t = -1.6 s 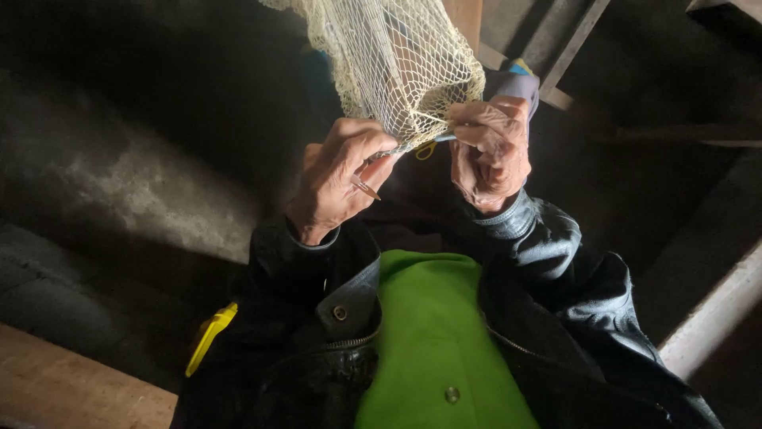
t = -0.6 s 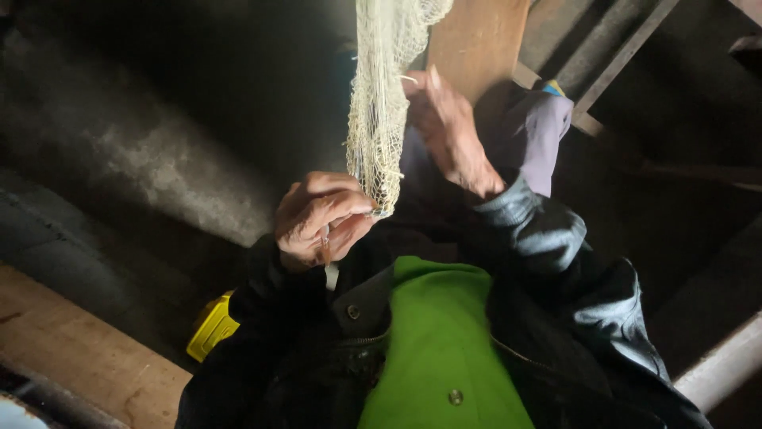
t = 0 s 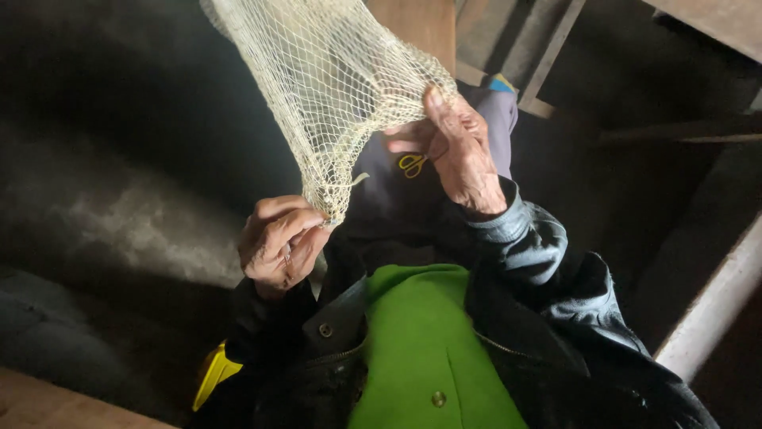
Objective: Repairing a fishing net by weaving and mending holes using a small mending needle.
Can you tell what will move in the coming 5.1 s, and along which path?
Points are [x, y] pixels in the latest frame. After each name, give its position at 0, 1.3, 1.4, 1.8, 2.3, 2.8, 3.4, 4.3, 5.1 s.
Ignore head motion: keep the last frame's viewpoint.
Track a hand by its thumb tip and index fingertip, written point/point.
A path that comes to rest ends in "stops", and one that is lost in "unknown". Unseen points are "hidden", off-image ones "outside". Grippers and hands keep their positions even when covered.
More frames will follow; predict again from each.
cream mesh fishing net: [343, 89] [369, 79] [369, 80] [379, 78] [375, 87] [361, 82] [416, 61] [363, 82] [369, 90]
small mending needle with white thread: [287, 248] [302, 223] [302, 221] [311, 203] [322, 198] [374, 206] [350, 162] [332, 197] [339, 195]
left hand: [329, 217]/[319, 216] [343, 192]/[338, 190] [343, 191]/[338, 189] [352, 178]/[341, 172] [369, 174]/[354, 173] [400, 186]/[392, 161] [347, 110]/[376, 116] [253, 164]/[267, 143] [264, 157]/[276, 120]
right hand: [429, 104]/[429, 127] [455, 119]/[463, 94] [463, 112]/[470, 84] [497, 104]/[500, 83] [488, 92]/[469, 58] [439, 125]/[389, 113] [490, 102]/[455, 93] [507, 96]/[471, 73] [484, 97]/[468, 95]

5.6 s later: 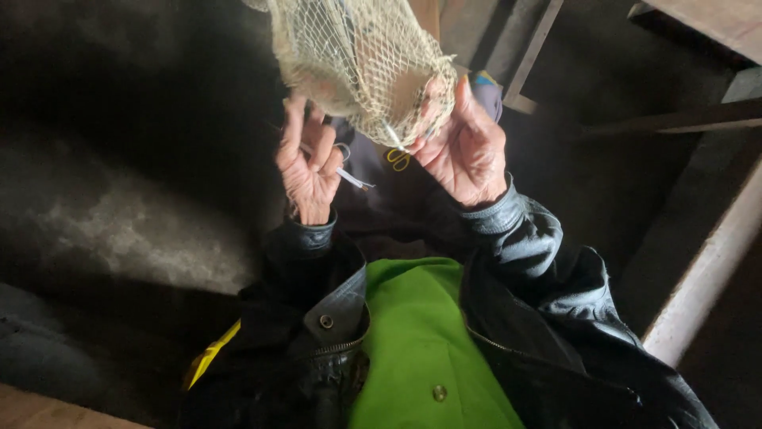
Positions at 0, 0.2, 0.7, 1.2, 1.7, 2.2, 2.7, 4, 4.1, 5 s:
cream mesh fishing net: [361, 62] [389, 56] [365, 56] [366, 62] [382, 67] [391, 68] [390, 69] [370, 59] [375, 57] [363, 61]
small mending needle with white thread: [331, 166] [304, 159] [337, 156] [336, 178] [321, 178] [321, 174] [328, 168] [295, 169] [295, 170] [301, 177]
left hand: [289, 110]/[305, 96] [316, 119]/[334, 116] [392, 131]/[386, 119] [391, 156]/[384, 147] [370, 156]/[362, 151] [377, 152]/[366, 147] [373, 162]/[370, 144] [322, 143]/[318, 138] [323, 145]/[319, 139] [303, 138]/[300, 139]
right hand: [461, 85]/[427, 79] [450, 101]/[425, 94] [439, 110]/[417, 104] [440, 88]/[411, 88] [443, 107]/[438, 101] [445, 102]/[436, 84] [453, 101]/[433, 63] [453, 89]/[421, 64] [460, 81]/[422, 56] [464, 99]/[440, 96]

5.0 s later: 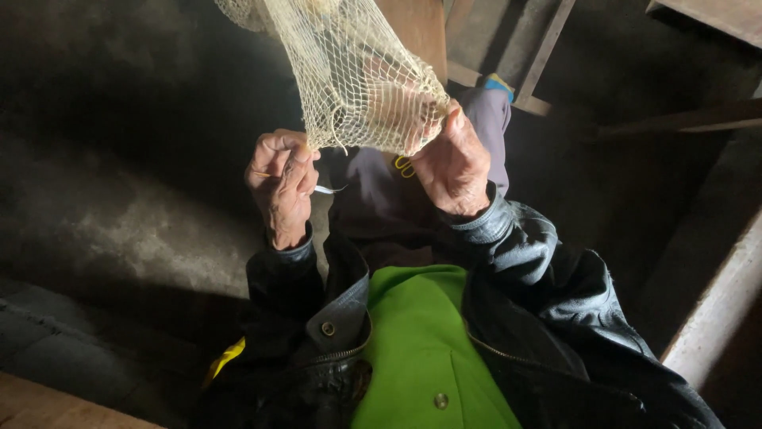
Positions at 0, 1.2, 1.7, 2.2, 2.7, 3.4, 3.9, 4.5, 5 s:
cream mesh fishing net: [357, 72] [374, 79] [367, 90] [366, 90] [371, 83] [367, 83] [366, 79] [364, 79] [359, 80]
small mending needle with white thread: [304, 185] [318, 203] [311, 200] [303, 194] [322, 157] stops
left hand: [304, 147]/[302, 148] [356, 201]/[330, 166] [353, 184]/[344, 182] [348, 172]/[340, 169] [299, 237]/[322, 105] [342, 201]/[322, 112] [326, 128]/[342, 120] [314, 118]/[340, 114] [321, 116]/[355, 120]
right hand: [455, 106]/[431, 104] [432, 125]/[439, 66] [428, 102]/[402, 75] [390, 125]/[394, 101] [382, 135]/[378, 122] [384, 124]/[378, 79] [386, 123]/[380, 81] [384, 120]/[376, 97] [376, 134]/[368, 96]

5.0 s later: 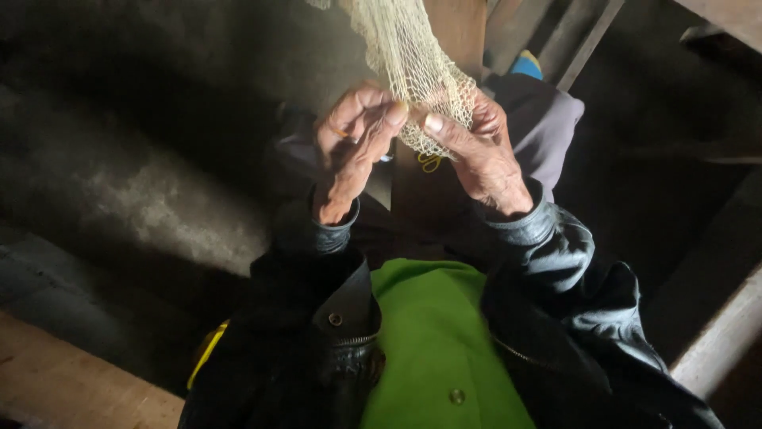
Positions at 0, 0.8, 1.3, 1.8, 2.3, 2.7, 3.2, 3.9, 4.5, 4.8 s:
cream mesh fishing net: [413, 66] [408, 69] [405, 72] [405, 59] [428, 30] [445, 17] [455, 20] [457, 33] [450, 37] [455, 38]
small mending needle with white thread: [360, 144] [354, 146] [347, 144] [346, 142] [389, 249] [443, 273] [409, 180] [453, 131] [447, 127] [446, 127]
left hand: [365, 98]/[402, 106] [367, 124]/[368, 97] [325, 233]/[342, 103] [324, 221]/[353, 90] [396, 183]/[401, 206] [438, 260]/[430, 273] [405, 178]/[418, 156] [440, 148]/[455, 119] [434, 140]/[450, 112] [433, 140]/[449, 115]
right hand: [424, 122]/[422, 82] [410, 118]/[414, 102] [402, 116]/[402, 83] [420, 111]/[419, 102] [435, 81]/[445, 68] [485, 90]/[482, 66] [492, 88]/[489, 76] [488, 87]/[483, 63] [475, 95]/[476, 74] [477, 88]/[483, 64]

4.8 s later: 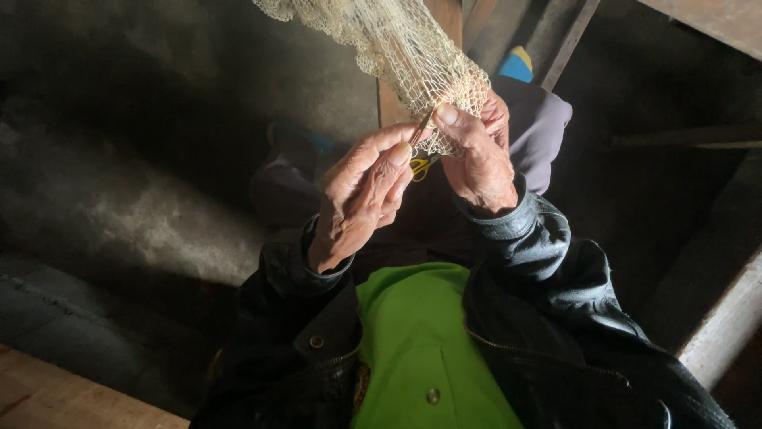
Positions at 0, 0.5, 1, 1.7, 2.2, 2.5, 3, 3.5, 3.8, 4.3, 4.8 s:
cream mesh fishing net: [407, 57] [413, 58] [404, 62] [405, 71] [412, 69] [413, 70] [405, 73] [403, 73] [408, 74] [407, 65] [404, 69]
small mending needle with white thread: [413, 141] [410, 137] [399, 133] [389, 132] [391, 130] [393, 127] [400, 128] [392, 140] [394, 142] [374, 135] [376, 160]
left hand: [400, 155]/[416, 128] [401, 163]/[408, 133] [399, 154]/[398, 129] [389, 153]/[385, 124] [392, 153]/[389, 123] [390, 139]/[385, 115] [396, 144]/[393, 118] [385, 169]/[393, 143] [391, 167]/[398, 141] [407, 139]/[385, 110] [414, 143]/[404, 134]
right hand: [435, 103]/[438, 80] [432, 114]/[438, 88] [425, 116]/[426, 77] [422, 111]/[419, 66] [426, 107]/[427, 64] [449, 135]/[440, 76] [435, 137]/[428, 99] [430, 116]/[423, 98] [432, 122]/[426, 99] [422, 105]/[417, 65] [420, 110]/[420, 109]

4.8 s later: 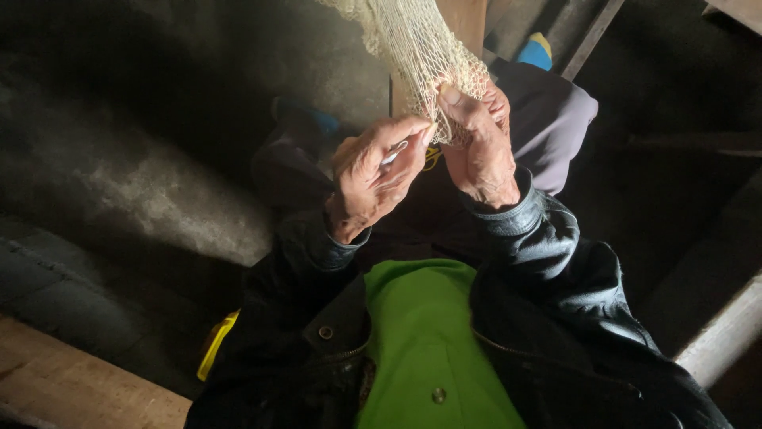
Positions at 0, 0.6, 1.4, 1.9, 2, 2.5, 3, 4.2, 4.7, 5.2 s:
cream mesh fishing net: [429, 54] [425, 52] [422, 39] [408, 24] [405, 21] [406, 27] [410, 32] [429, 52] stops
small mending needle with white thread: [391, 151] [393, 153] [395, 125] [416, 121] [412, 119] [404, 117] [406, 115] [404, 123] [413, 115] [416, 114]
left hand: [433, 136]/[423, 125] [434, 133]/[426, 120] [405, 130]/[424, 115] [408, 142]/[424, 115] [406, 141]/[421, 112] [412, 136]/[417, 105] [410, 132]/[418, 104] [405, 137]/[411, 129] [406, 134]/[414, 118] [410, 124]/[412, 110]
right hand: [442, 101]/[442, 99] [472, 141]/[427, 117] [439, 90]/[434, 82] [442, 80]/[435, 71] [444, 86]/[436, 85] [441, 86]/[426, 103] [440, 85]/[429, 103] [437, 104]/[434, 102] [444, 99]/[446, 114] [445, 101]/[440, 89]

